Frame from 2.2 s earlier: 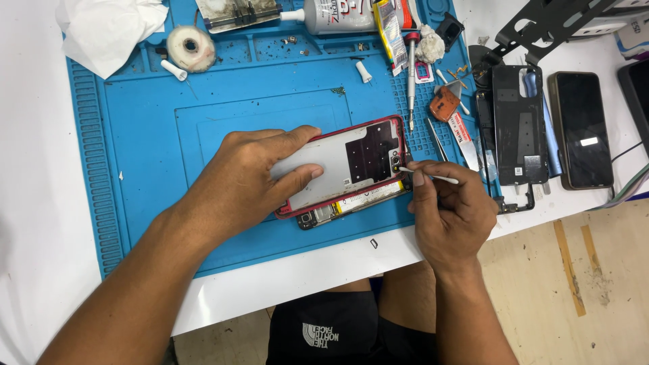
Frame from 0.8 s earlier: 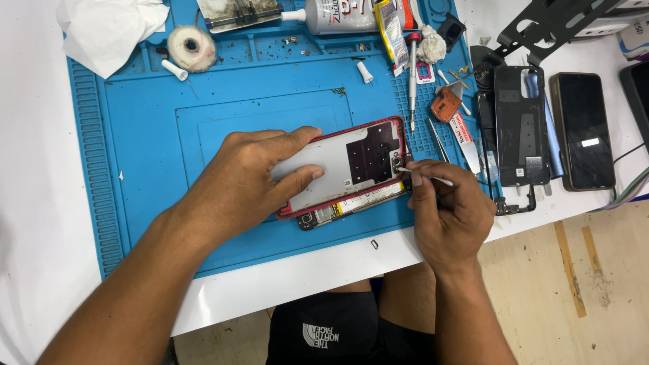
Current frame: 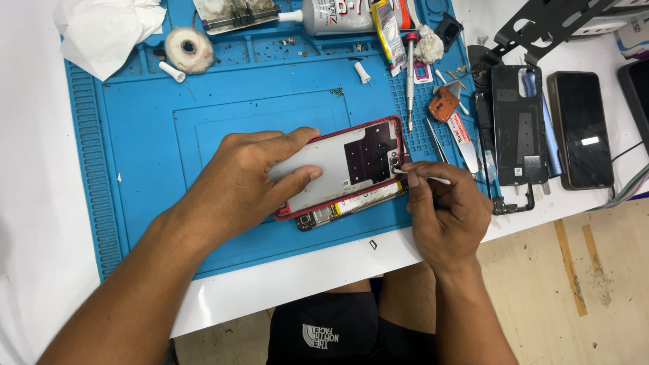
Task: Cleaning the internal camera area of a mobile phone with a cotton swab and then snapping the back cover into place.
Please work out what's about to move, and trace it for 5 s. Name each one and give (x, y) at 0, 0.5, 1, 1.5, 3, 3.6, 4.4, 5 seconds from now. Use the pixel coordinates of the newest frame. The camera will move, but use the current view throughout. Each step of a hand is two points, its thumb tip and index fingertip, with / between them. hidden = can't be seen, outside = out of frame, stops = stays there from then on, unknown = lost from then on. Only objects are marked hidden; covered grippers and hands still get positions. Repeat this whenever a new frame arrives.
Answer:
white cotton swab: (422, 176) (422, 176) (425, 175) (425, 175) (447, 179) (456, 186) (428, 177) (423, 175)
left hand: (314, 174)/(318, 130) (315, 174)/(320, 131) (315, 174)/(319, 130) (315, 174)/(319, 130) (317, 171)/(311, 149) (317, 170)/(311, 150) (315, 171)/(319, 158) (315, 170)/(322, 160)
right hand: (415, 174)/(422, 172) (416, 173)/(423, 171) (418, 173)/(424, 169) (419, 172)/(425, 170) (439, 175)/(449, 178) (448, 181)/(460, 183) (420, 176)/(429, 174) (417, 173)/(426, 172)

